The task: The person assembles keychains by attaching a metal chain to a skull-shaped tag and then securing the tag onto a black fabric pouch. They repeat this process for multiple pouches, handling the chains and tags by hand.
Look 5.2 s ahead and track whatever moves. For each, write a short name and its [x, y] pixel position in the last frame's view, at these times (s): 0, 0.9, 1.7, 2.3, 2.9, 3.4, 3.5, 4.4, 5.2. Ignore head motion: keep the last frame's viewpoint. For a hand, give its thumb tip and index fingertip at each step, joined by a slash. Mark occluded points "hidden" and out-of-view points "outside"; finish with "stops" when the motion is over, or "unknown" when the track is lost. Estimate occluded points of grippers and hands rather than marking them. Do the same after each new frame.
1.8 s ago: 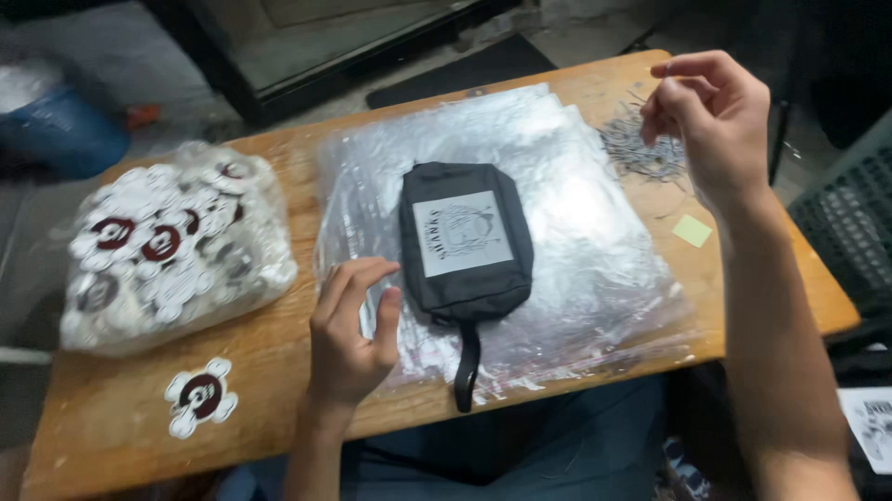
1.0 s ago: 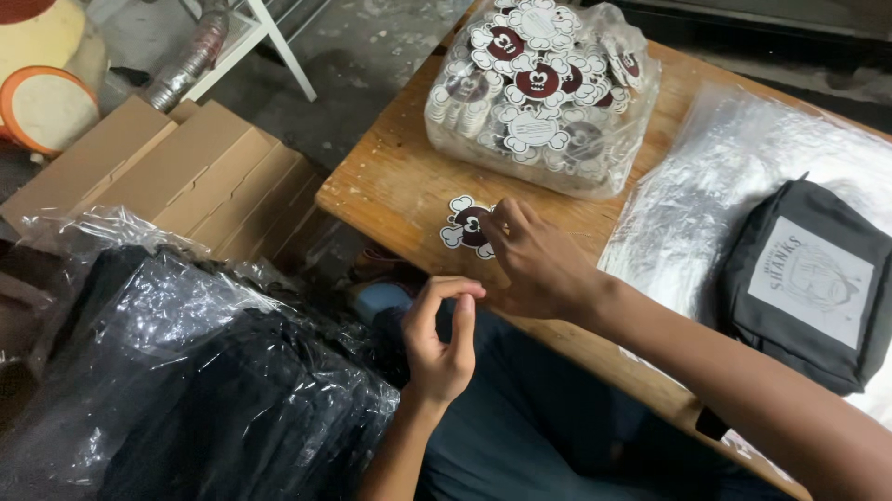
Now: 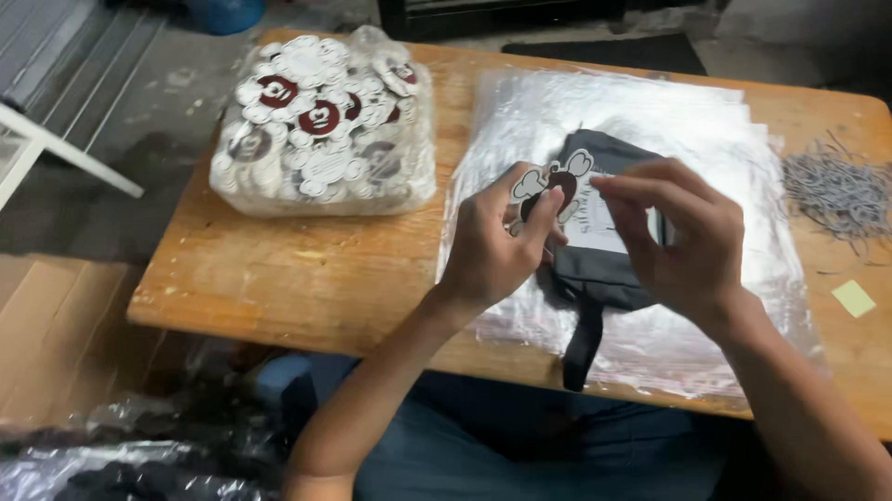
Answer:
skull-shaped tag: [553, 192] [585, 224] [587, 220] [628, 228] [662, 197] [685, 233] [685, 252] [653, 213] [620, 246]
short gray tag chain: hidden [618, 207] [620, 210] [659, 228] [690, 195] [713, 205] [711, 214] hidden [617, 266]
left hand: [562, 194]/[560, 200] [603, 215]/[612, 204] [568, 218]/[599, 204] [590, 223]/[555, 192] [566, 301]/[615, 287] [576, 299]/[613, 286] [585, 294]/[612, 281] [604, 257]/[589, 274] [596, 286]/[574, 288]
right hand: [609, 193]/[595, 186] [621, 219]/[633, 214] [630, 212]/[616, 206] [698, 212]/[692, 212] [718, 185]/[711, 185] [730, 191]/[724, 193] [725, 197]/[721, 200] [649, 268]/[645, 270] [627, 280]/[626, 247]

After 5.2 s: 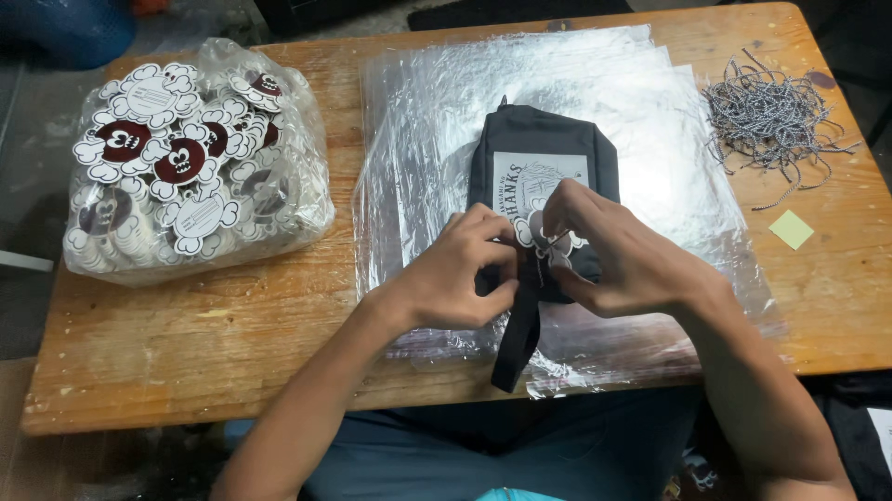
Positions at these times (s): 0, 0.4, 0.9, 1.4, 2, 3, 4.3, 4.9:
skull-shaped tag: [544, 234] [540, 235] [538, 230] [551, 237] [531, 219] [543, 240] [539, 251] [521, 241]
short gray tag chain: [541, 259] [541, 262] [540, 263] [535, 250] [510, 230] [522, 240] [522, 251] [516, 251]
left hand: [522, 285]/[500, 291] [509, 272]/[490, 285] [528, 254]/[530, 260] [520, 255]/[532, 249] [496, 233]/[503, 227] [515, 225]/[515, 219] [518, 246]/[515, 232] [509, 235]/[530, 234]
right hand: [555, 272]/[546, 237] [566, 257]/[547, 247] [567, 259]/[536, 253] [535, 221]/[526, 211] [527, 207]/[506, 194] [524, 227]/[518, 214] [528, 246]/[524, 247] [524, 242]/[513, 234]

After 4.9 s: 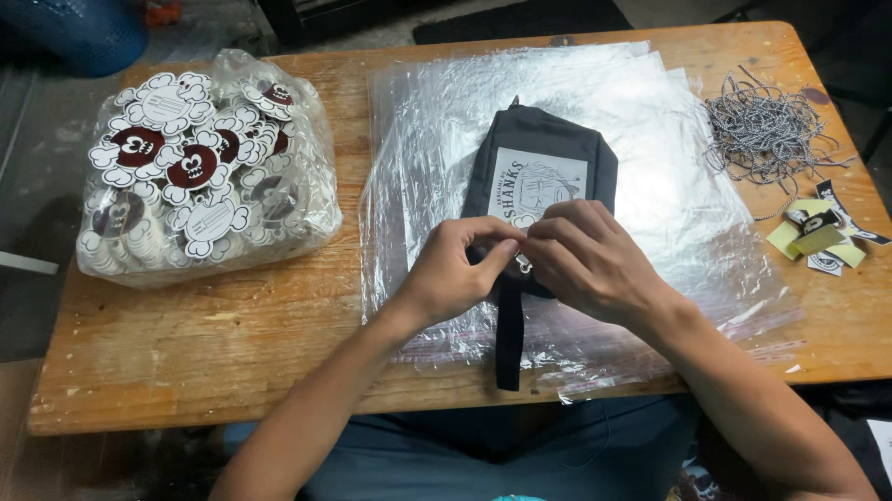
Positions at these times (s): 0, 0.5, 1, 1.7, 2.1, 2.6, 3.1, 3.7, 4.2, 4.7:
skull-shaped tag: [527, 250] [527, 248] [537, 262] [539, 252] [539, 255] [549, 252] [532, 240] [541, 246] stops
left hand: [515, 245]/[536, 243] [516, 243]/[531, 236] [519, 246]/[526, 254] [521, 252]/[530, 254] [521, 256]/[528, 252] [518, 252]/[524, 256] [530, 267]/[521, 274] [538, 258]/[515, 259] [520, 253]/[523, 260] [518, 252]/[520, 257]
right hand: [530, 251]/[519, 243] [523, 257]/[522, 250] [535, 243]/[527, 243] [535, 252]/[535, 267] [529, 233]/[536, 262] [524, 257]/[527, 249] [519, 270]/[531, 284] [527, 263]/[526, 259] [528, 252]/[530, 253] [530, 251]/[529, 253]

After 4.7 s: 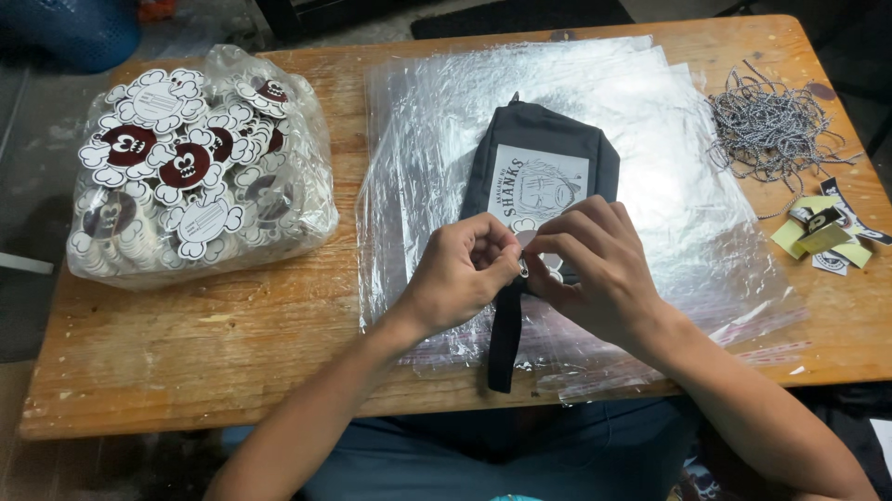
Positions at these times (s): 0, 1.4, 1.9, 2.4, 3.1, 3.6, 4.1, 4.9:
black fabric pouch: [541, 193] [542, 195] [542, 203] [540, 204] [713, 265] [748, 316] [684, 335] [714, 400]
skull-shaped tag: [541, 250] [538, 254] [526, 229] [522, 221] [690, 303] [746, 332] [690, 356] [756, 431]
short gray tag chain: [523, 266] [523, 263] [512, 269] [517, 255] [710, 375] [770, 395] [734, 410] [840, 494]
clear plastic bag: hidden hidden [583, 238] [583, 238] [583, 238] [583, 238] [570, 231] [640, 269]
left hand: [517, 252]/[519, 257] [512, 249]/[518, 254] [494, 230]/[471, 210] [503, 208]/[469, 169] [646, 298]/[606, 321] [516, 324]/[519, 273] [524, 314]/[510, 293] [536, 263]/[543, 259]
right hand: [529, 251]/[529, 253] [544, 249]/[541, 254] [569, 255]/[568, 213] [590, 202]/[624, 172] [738, 332]/[765, 290] [797, 371]/[800, 336] [766, 379]/[754, 353] [855, 468]/[809, 424]

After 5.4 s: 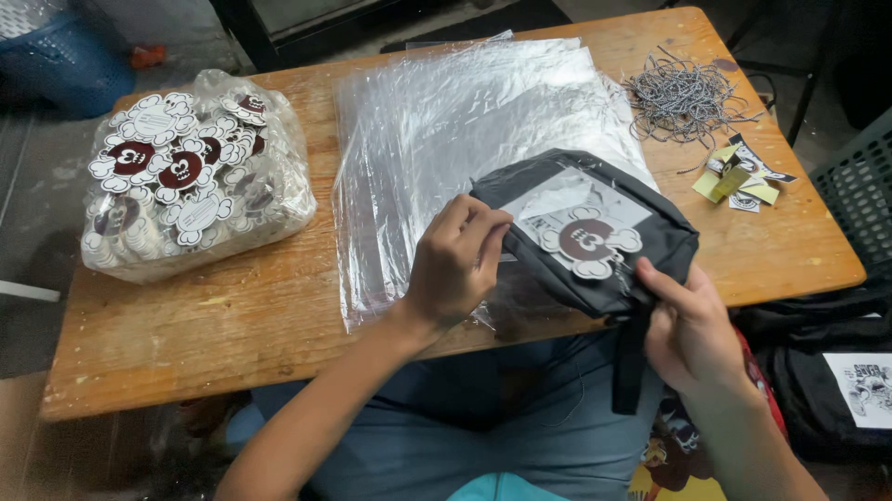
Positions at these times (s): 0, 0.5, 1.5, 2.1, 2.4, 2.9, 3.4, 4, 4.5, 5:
black fabric pouch: [585, 231] [529, 152] [505, 133] [519, 113] [527, 105] [529, 122] [523, 126] [523, 142] stops
skull-shaped tag: [588, 241] [521, 162] [495, 135] [505, 115] [519, 101] [516, 128] [515, 129] [513, 157] stops
short gray tag chain: [623, 276] [537, 191] [501, 168] [510, 142] hidden hidden hidden hidden hidden [547, 179]
clear plastic bag: [544, 181] [538, 182] [523, 182] [524, 181] [524, 180] [529, 182] [532, 180] stops
left hand: [501, 226]/[505, 221] [504, 230]/[518, 231] [428, 243]/[420, 195] [423, 246]/[436, 205] [410, 244]/[437, 210] [415, 252]/[436, 238] [419, 258]/[430, 250] [464, 257]/[453, 231] [502, 239]/[511, 181] [509, 224]/[520, 191]
right hand: [642, 267]/[636, 232] [558, 190]/[553, 163] [529, 180]/[534, 156] [533, 159]/[530, 153] [559, 163]/[569, 166] [539, 178]/[567, 171] [543, 197]/[562, 185] [570, 262]/[582, 221] [559, 217]/[560, 159] [738, 192]/[747, 191]

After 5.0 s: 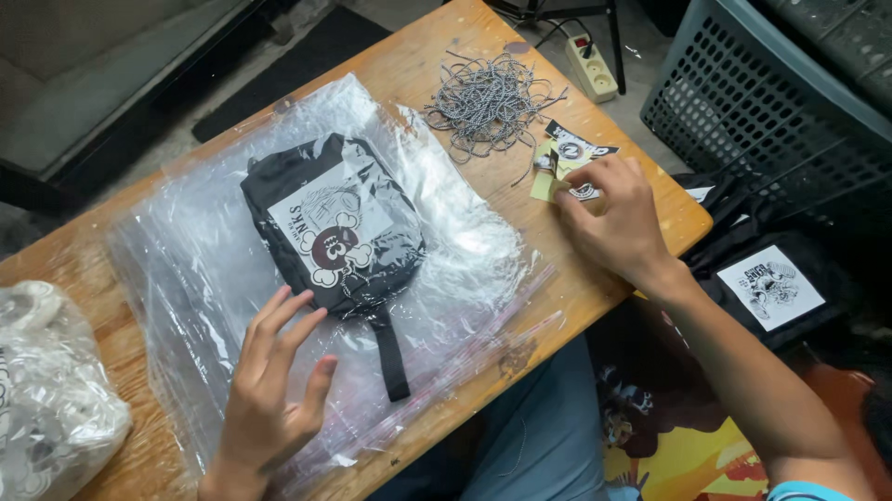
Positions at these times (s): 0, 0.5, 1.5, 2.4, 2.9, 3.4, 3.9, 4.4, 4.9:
clear plastic bag: [365, 264] [365, 264] [365, 264] [365, 264] [365, 264] [365, 264] [360, 264] [340, 283] [323, 293]
black-and-white sticker strip: [583, 191] [464, 345] outside [340, 500] [335, 475] [404, 417] [428, 386] [394, 420] hidden
left hand: [329, 355]/[323, 314] [460, 422]/[435, 358] outside outside [299, 492]/outside [341, 447]/[314, 429] [353, 404]/[341, 385] [313, 384]/[308, 383] [299, 391]/[295, 398]
right hand: [560, 194]/[568, 190] [515, 351]/[515, 334] outside [367, 499]/outside [372, 466]/[384, 468] [469, 407]/[465, 414] [510, 460]/[490, 392] outside/[459, 433] [315, 305]/[305, 248]

